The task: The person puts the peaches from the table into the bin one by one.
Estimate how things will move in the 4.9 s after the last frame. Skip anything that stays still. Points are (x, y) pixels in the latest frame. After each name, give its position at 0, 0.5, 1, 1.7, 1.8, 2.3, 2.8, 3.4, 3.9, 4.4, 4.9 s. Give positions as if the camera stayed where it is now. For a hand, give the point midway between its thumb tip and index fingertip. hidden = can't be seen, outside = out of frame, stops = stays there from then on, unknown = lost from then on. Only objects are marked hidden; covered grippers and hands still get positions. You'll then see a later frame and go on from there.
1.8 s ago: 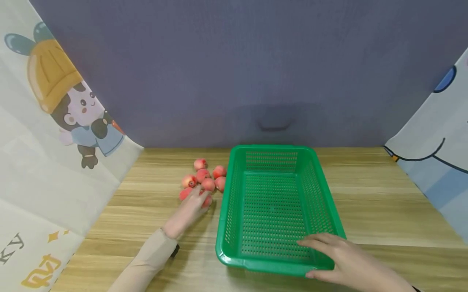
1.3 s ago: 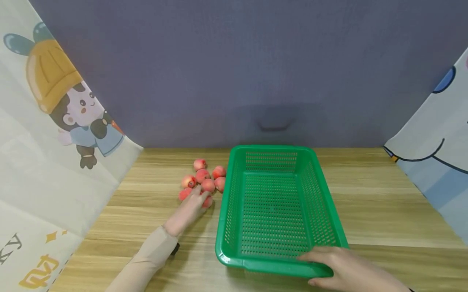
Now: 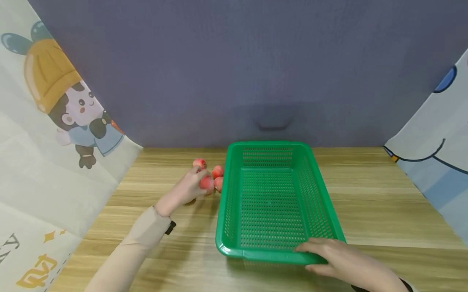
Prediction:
pink peach: (206, 183) (224, 164) (250, 151) (290, 150) (291, 150) (294, 155) (293, 162) (292, 168) (292, 170) (293, 170) (295, 161)
left hand: (211, 183) (228, 166) (257, 153) (296, 151) (298, 151) (300, 156) (300, 163) (299, 170) stops

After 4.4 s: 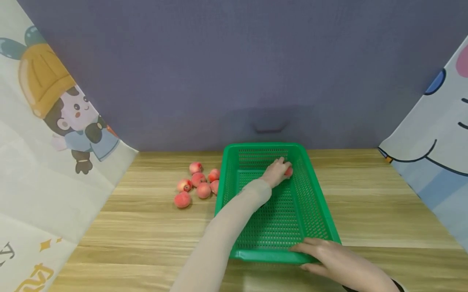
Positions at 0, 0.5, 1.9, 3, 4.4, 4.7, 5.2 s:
pink peach: (287, 172) (289, 161) stops
green plastic basket: (271, 203) (271, 202) (275, 192) stops
left hand: (295, 172) (297, 172) (292, 168) (251, 168) (208, 186) (201, 189) (196, 191)
right hand: (297, 264) (298, 265) (305, 248) stops

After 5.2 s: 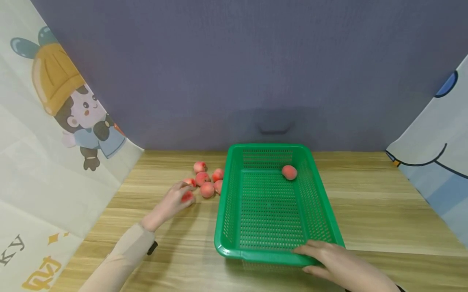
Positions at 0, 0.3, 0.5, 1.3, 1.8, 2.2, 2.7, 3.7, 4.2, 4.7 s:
pink peach: (187, 197) (187, 197) (187, 197) (188, 198) (189, 198) (189, 194) (192, 185) (207, 167) (223, 162) (238, 159)
left hand: (195, 195) (194, 196) (193, 197) (194, 198) (194, 198) (195, 196) (199, 184) (214, 170) (229, 163) (245, 161)

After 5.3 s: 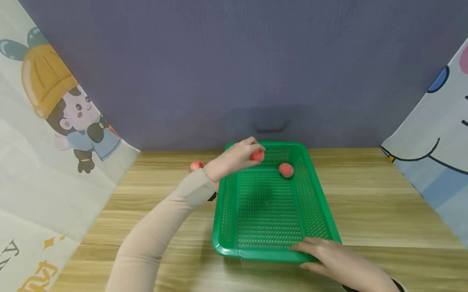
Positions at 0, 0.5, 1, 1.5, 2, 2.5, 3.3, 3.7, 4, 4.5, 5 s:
pink peach: (257, 156) (270, 158) (282, 162) (291, 168) (292, 173) (293, 179) (294, 185) (294, 187) (293, 187) (293, 187) (293, 181)
left hand: (264, 157) (278, 160) (290, 161) (300, 169) (301, 175) (301, 181) (302, 187) (302, 189) (302, 190) (302, 190) (301, 183)

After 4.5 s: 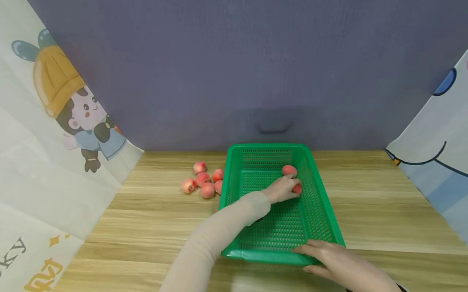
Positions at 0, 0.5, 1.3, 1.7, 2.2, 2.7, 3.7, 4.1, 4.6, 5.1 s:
green plastic basket: (273, 203) (273, 203) (280, 192) (280, 192) (280, 192) (280, 192) (273, 205) stops
left hand: (304, 192) (303, 185) (305, 172) (301, 174) (294, 178) (275, 174) (232, 175) (220, 176) (210, 180) (201, 180)
right hand: (300, 267) (299, 266) (308, 248) (308, 248) (308, 248) (308, 248) (298, 267) stops

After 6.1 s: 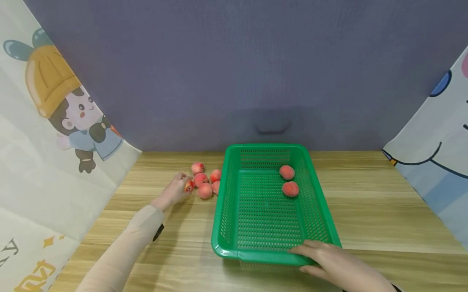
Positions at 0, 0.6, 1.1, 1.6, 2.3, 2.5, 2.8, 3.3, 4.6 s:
red and yellow peach: (187, 187) (187, 187) (187, 186) (187, 180) (204, 165) (211, 164) (224, 161) (247, 161) (282, 178)
left hand: (192, 187) (190, 187) (190, 186) (191, 181) (207, 167) (215, 165) (228, 164) (250, 164) (289, 181)

